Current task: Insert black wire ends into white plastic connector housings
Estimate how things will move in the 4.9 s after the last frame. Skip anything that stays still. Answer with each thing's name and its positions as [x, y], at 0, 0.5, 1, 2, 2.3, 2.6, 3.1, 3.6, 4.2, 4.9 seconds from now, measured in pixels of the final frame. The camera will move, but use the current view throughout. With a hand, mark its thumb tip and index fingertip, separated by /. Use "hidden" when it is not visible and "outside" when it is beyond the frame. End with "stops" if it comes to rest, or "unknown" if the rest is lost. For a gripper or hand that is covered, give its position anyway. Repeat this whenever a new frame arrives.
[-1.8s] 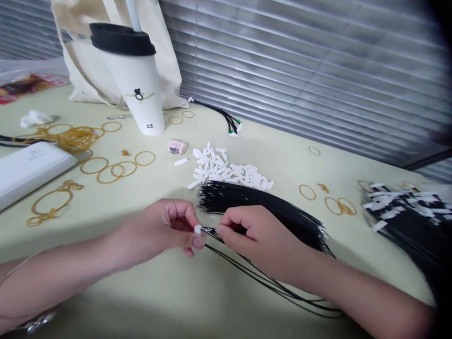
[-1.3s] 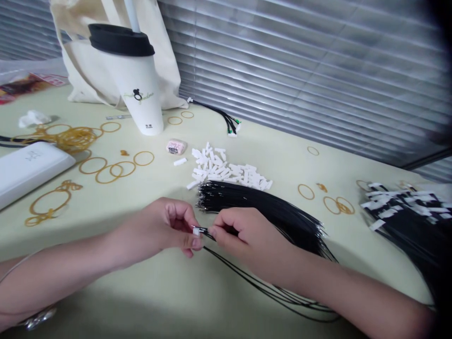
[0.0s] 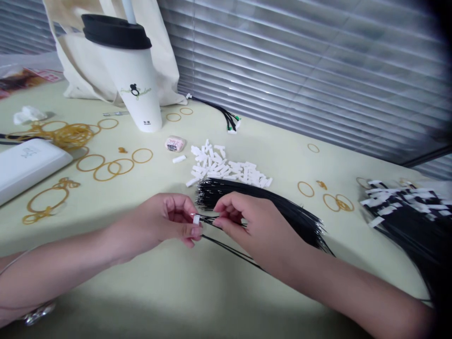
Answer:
left hand: [204, 229]/[196, 225] [204, 229]/[195, 225] [204, 230]/[196, 226] [205, 229]/[197, 225] [204, 233]/[195, 228] [205, 230]/[195, 225] [204, 233]/[194, 228] [204, 234]/[194, 229] [204, 224]/[201, 220] [204, 224]/[203, 219]
right hand: [220, 220]/[214, 218] [220, 219]/[218, 220] [220, 216]/[213, 213] [222, 227]/[217, 237] [218, 228]/[217, 239] [223, 226]/[220, 235] [217, 230]/[222, 244] [220, 220]/[215, 225] [225, 253]/[231, 272] [218, 238]/[221, 252]

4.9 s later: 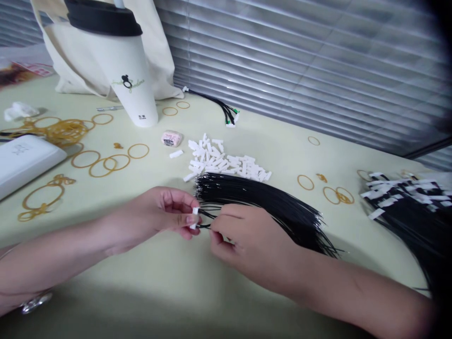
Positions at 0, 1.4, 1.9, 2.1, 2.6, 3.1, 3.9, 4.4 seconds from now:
white plastic connector housing: [195, 218] [195, 218] [194, 215] [194, 216] [194, 216] [198, 229] [198, 230] [193, 212]
left hand: [201, 218]/[200, 214] [202, 218]/[199, 215] [201, 215]/[197, 212] [202, 216]/[198, 213] [201, 215]/[198, 214] [203, 231]/[199, 230] [204, 232]/[199, 229] [201, 212]/[196, 207]
right hand: [215, 233]/[218, 246] [233, 192]/[232, 201] [224, 228]/[221, 240] [215, 229]/[218, 242] [213, 231]/[216, 244] [222, 207]/[224, 213] [224, 199]/[222, 206] [227, 226]/[233, 241]

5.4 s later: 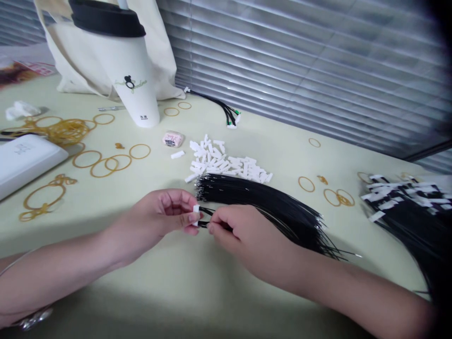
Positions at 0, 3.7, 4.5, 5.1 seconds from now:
thin black wire: hidden hidden [269, 222] [258, 240]
left hand: [201, 214]/[197, 213] [249, 177]/[246, 176] [219, 222]/[223, 222] [215, 231]/[218, 227]
right hand: [216, 225]/[222, 242] [223, 206]/[219, 205] [243, 207]/[234, 206] [237, 236]/[238, 246]

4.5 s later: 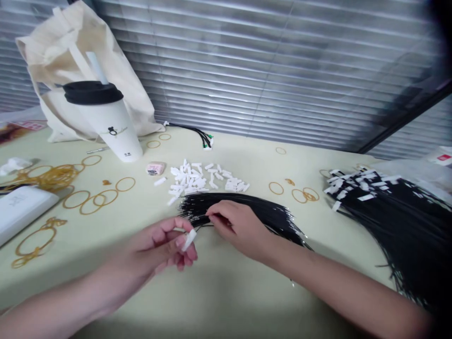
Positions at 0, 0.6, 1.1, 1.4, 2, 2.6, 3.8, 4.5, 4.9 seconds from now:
white plastic connector housing: [189, 240] [186, 243] [183, 241] [185, 246] [185, 250] stops
thin black wire: [237, 229] [229, 246] [222, 252] [221, 253] [221, 255] [221, 255] [218, 254] [222, 258] [221, 258]
left hand: [188, 235]/[195, 235] [190, 245]/[195, 241] [190, 231]/[193, 247] [190, 241]/[186, 259] [192, 245]/[187, 260] [192, 245]/[188, 264] [192, 244]/[187, 262] [192, 244]/[187, 261] [191, 248]/[187, 264]
right hand: [214, 219]/[207, 220] [211, 246]/[213, 255] [207, 257]/[208, 265] [204, 258]/[209, 266] [207, 265]/[210, 270] [205, 264]/[208, 270] [202, 261]/[204, 268] [209, 268]/[209, 271] [210, 270]/[209, 275]

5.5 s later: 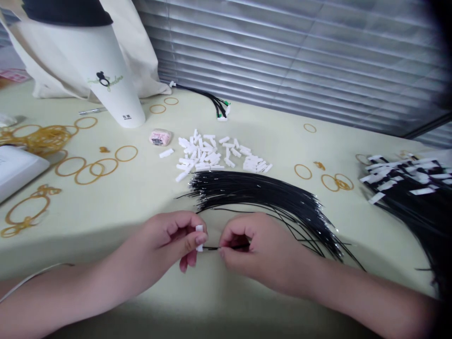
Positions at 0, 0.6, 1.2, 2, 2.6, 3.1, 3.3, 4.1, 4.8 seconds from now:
white plastic connector housing: [200, 237] [204, 248] [206, 248] [204, 241] [213, 311] [203, 240] [203, 235] [202, 237] [202, 240]
thin black wire: [240, 247] [246, 250] [243, 263] [217, 253] [245, 290] [238, 250] [235, 248] [234, 243] [234, 241]
thin black wire: hidden hidden [234, 215] [217, 252] [245, 283] [238, 248] [235, 245] [234, 241] [234, 239]
thin black wire: hidden hidden hidden hidden [183, 219] [225, 214] [232, 228] [233, 230] [234, 233]
left hand: [206, 232]/[201, 249] [211, 254]/[206, 267] [208, 258]/[211, 261] [209, 247]/[207, 250] [196, 305]/[219, 316] [209, 247]/[209, 251] [207, 240]/[209, 244] [207, 244]/[205, 247] [208, 246]/[204, 245]
right hand: [227, 260]/[227, 264] [219, 253]/[222, 260] [244, 219]/[243, 227] [228, 248]/[227, 259] [205, 218]/[195, 222] [234, 213]/[232, 223] [244, 230]/[246, 242] [251, 232]/[253, 247] [252, 236]/[257, 253]

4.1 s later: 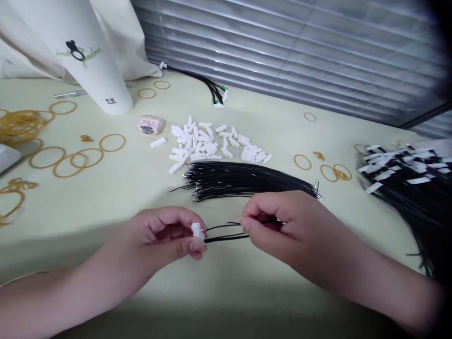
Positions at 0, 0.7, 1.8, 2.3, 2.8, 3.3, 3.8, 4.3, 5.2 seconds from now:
white plastic connector housing: [198, 233] [198, 235] [198, 238] [197, 239] [199, 232] [200, 234] [200, 237] [201, 238] [204, 248]
thin black wire: [233, 237] [232, 235] [228, 235] [225, 237] [237, 235] [226, 248] [224, 251] [224, 251] [238, 256]
thin black wire: [233, 235] [232, 233] [228, 234] [225, 236] [237, 232] [226, 244] [224, 247] [224, 247] [238, 252]
thin black wire: [232, 224] [232, 227] [233, 232] [230, 235] [235, 224] [222, 231] [220, 234] [215, 233] [237, 243]
thin black wire: hidden hidden hidden hidden [237, 205] [221, 226] [220, 227] [228, 227] [232, 236]
left hand: [204, 240]/[202, 243] [205, 242]/[201, 240] [205, 247]/[199, 244] [203, 249]/[199, 246] [205, 240]/[204, 243] [206, 242]/[206, 243] [205, 242]/[206, 246] [208, 242]/[210, 248] [209, 257]/[204, 265]
right hand: [250, 226]/[253, 241] [252, 230]/[257, 247] [253, 239]/[258, 256] [247, 242]/[255, 257] [247, 209]/[246, 224] [232, 227]/[228, 235] [228, 228]/[225, 234] [222, 234]/[223, 238] [216, 197]/[215, 205]

